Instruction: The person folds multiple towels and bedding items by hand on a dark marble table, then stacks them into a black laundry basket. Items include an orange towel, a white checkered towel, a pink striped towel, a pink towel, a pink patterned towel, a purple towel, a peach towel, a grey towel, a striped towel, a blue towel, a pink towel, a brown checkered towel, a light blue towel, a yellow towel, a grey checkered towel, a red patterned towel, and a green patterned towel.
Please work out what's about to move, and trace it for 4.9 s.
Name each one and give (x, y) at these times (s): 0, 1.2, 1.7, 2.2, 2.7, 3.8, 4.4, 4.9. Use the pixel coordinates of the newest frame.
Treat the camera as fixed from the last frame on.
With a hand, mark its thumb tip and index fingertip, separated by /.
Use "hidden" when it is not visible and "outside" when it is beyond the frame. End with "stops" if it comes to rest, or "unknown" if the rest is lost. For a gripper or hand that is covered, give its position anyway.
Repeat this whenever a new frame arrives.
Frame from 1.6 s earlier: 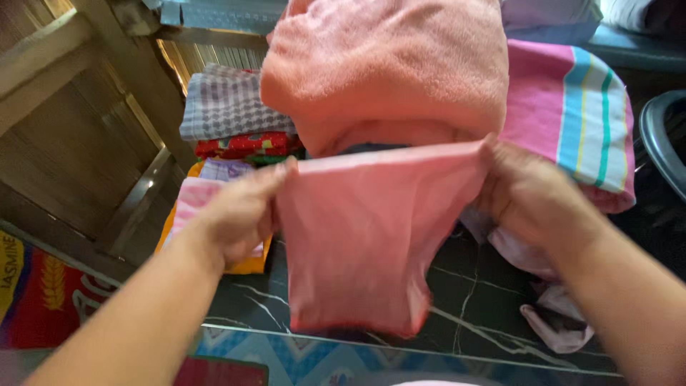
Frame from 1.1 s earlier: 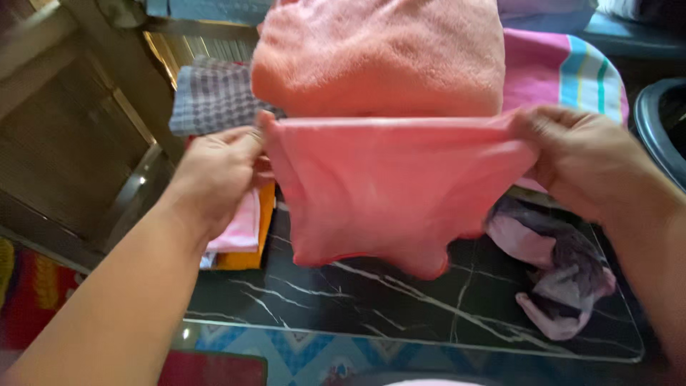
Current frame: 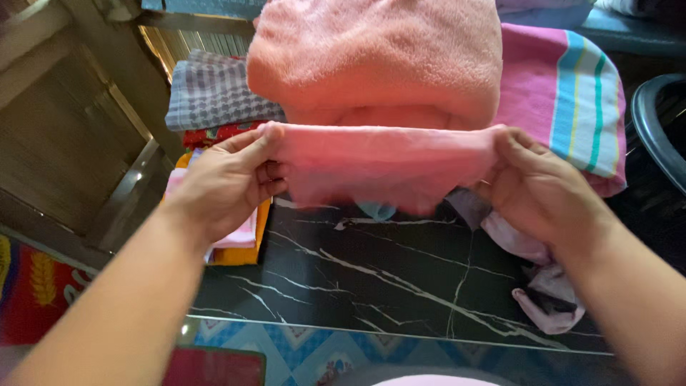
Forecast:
plain pink cloth: (381, 166) (376, 224) (345, 209) (166, 198) (208, 183) (240, 212) stops
pink butterfly-patterned cloth: (525, 249) (525, 249) (525, 249) (525, 249) (525, 249) (592, 206) (429, 243) (451, 219)
purple-grey cloth: (472, 209) (472, 209) (472, 209) (472, 209) (472, 209) (557, 272) (579, 265) (579, 265)
left hand: (272, 140)/(284, 145) (360, 268)/(345, 209) (329, 220)/(316, 177) (167, 229)/(163, 193) (254, 237)/(236, 196) (470, 191)/(474, 194) (325, 196)/(336, 199) (293, 180)/(282, 185)
right hand: (503, 136)/(478, 138) (398, 219)/(389, 209) (388, 207)/(363, 221) (230, 212)/(240, 185) (399, 241)/(406, 221) (536, 181)/(523, 180) (425, 293)/(423, 253) (496, 211)/(504, 205)

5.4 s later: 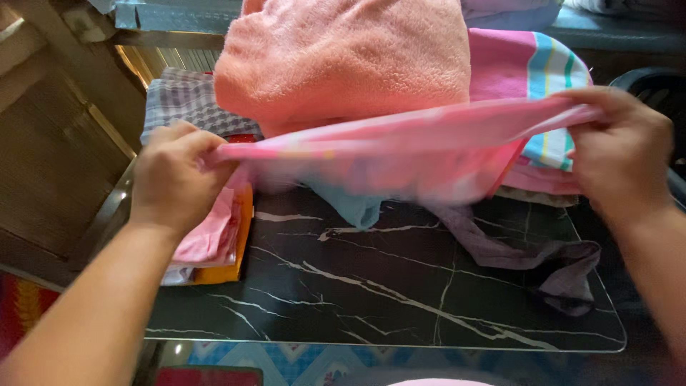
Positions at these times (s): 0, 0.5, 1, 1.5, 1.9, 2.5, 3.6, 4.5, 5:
pink butterfly-patterned cloth: (402, 152) (397, 180) (384, 187) (369, 168) (365, 167) (371, 181) (376, 179) (371, 267) (368, 246)
left hand: (239, 172)/(230, 165) (212, 194)/(212, 185) (194, 153)/(200, 153) (159, 133)/(168, 136) (160, 131)/(167, 139) (172, 115)/(178, 116) (207, 126)/(208, 115) (224, 293)/(216, 293) (251, 239)/(230, 244)
right hand: (534, 158)/(519, 155) (570, 147)/(553, 151) (571, 141)/(554, 147) (575, 111)/(561, 114) (569, 108)/(562, 120) (575, 108)/(557, 124) (568, 104)/(577, 86) (546, 294)/(541, 294) (489, 224)/(496, 226)

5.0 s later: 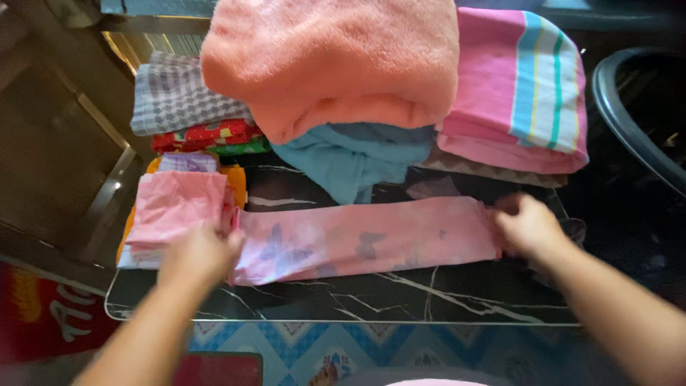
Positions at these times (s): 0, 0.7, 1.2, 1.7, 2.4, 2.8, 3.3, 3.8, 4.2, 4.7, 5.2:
pink butterfly-patterned cloth: (364, 239) (403, 234) (399, 239) (357, 237) (266, 198) (184, 195) stops
purple-grey cloth: (570, 236) (570, 236) (570, 236) (570, 236) (570, 236) (570, 236) (510, 228) (424, 240) (355, 228) (336, 241) (347, 224)
left hand: (246, 234)/(225, 239) (357, 238)/(350, 228) (329, 251)/(314, 236) (320, 238)/(328, 246) (267, 197)/(268, 188) (213, 209)/(198, 174) (265, 210)/(258, 186) (407, 233)/(396, 220) (284, 152)/(282, 154) (306, 253)/(311, 229) (319, 191)/(315, 190)
right hand: (489, 214)/(497, 217) (474, 255)/(477, 264) (470, 245)/(472, 252) (366, 253)/(377, 226) (365, 242)/(374, 206) (364, 248)/(377, 209) (462, 223)/(480, 195) (410, 220)/(413, 216) (423, 243)/(421, 239) (399, 266)/(401, 259) (379, 269)/(386, 251)

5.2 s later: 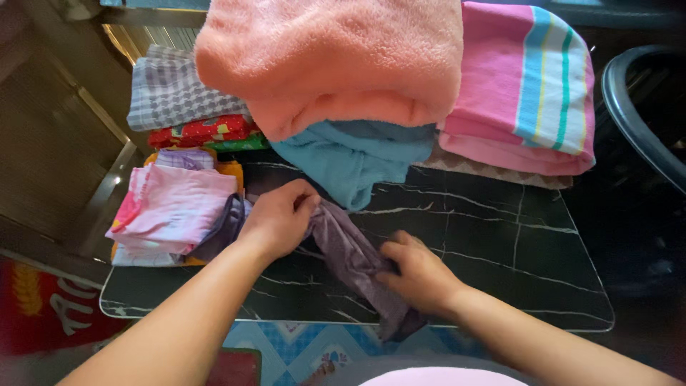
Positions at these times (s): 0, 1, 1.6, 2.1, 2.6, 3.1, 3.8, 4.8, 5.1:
purple-grey cloth: (338, 247) (377, 228) (409, 276) (407, 245) (395, 152) (376, 270) (383, 252) (402, 243) (362, 249)
left hand: (314, 199)/(310, 197) (296, 244)/(293, 236) (354, 256)/(338, 208) (264, 266)/(264, 252) (189, 167)/(199, 138) (228, 292)/(244, 279) (279, 232)/(258, 227) (396, 241)/(393, 243) (321, 213)/(330, 229)
right hand: (375, 280)/(383, 260) (436, 261)/(439, 253) (444, 201)/(435, 201) (508, 173)/(498, 171) (596, 153)/(580, 145) (529, 277)/(514, 269) (488, 250)/(508, 239) (445, 214)/(455, 188) (366, 231)/(371, 197)

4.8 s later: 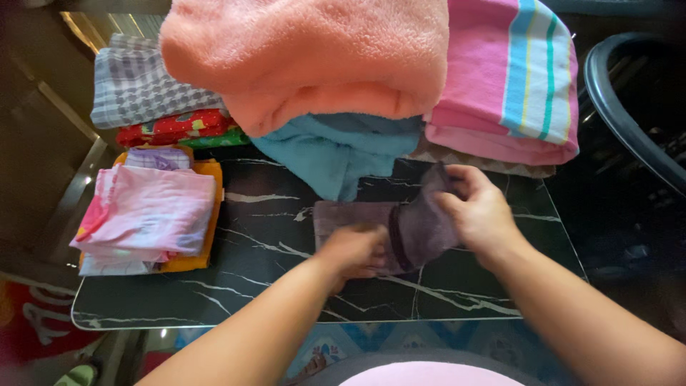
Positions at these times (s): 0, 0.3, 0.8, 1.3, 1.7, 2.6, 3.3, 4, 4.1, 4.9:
purple-grey cloth: (391, 231) (351, 240) (352, 232) (159, 201) (166, 210) (165, 233) (165, 233) (165, 233) (165, 233) hidden
stack of peach and blue towels: (311, 71) (311, 71) (311, 71) (311, 71) (311, 71) (311, 71) (346, 42) hidden hidden (369, 151)
left hand: (385, 229)/(383, 231) (305, 206)/(316, 221) (335, 234)/(331, 228) (107, 193)/(69, 164) (206, 216)/(183, 180) (278, 210)/(265, 199) (337, 114)/(344, 125) unknown
right hand: (433, 197)/(442, 169) (353, 221)/(356, 185) (344, 254)/(341, 214) (267, 239)/(275, 189) (281, 268)/(277, 224) (327, 275)/(321, 244) (503, 189)/(484, 180) (526, 117)/(512, 99) (514, 113)/(509, 87) outside

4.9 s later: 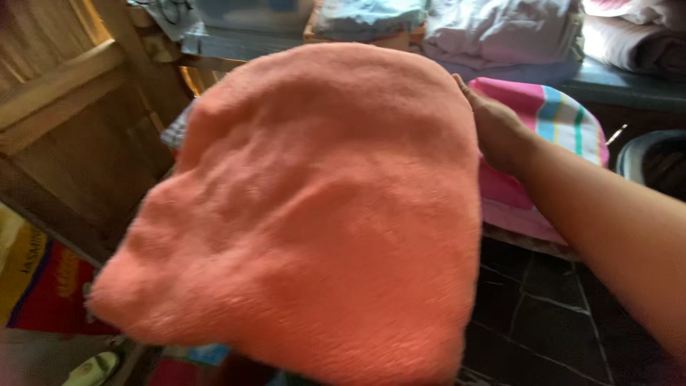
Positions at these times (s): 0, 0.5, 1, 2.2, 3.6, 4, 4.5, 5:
stack of peach and blue towels: (311, 214) (315, 227) (400, 240) (449, 198) outside outside outside outside
right hand: (435, 88)/(426, 90) (365, 151)/(372, 149) (366, 171)/(375, 165) (422, 174)/(434, 167) outside outside/(685, 225) (668, 224)/(663, 187) (673, 246)/(678, 216)

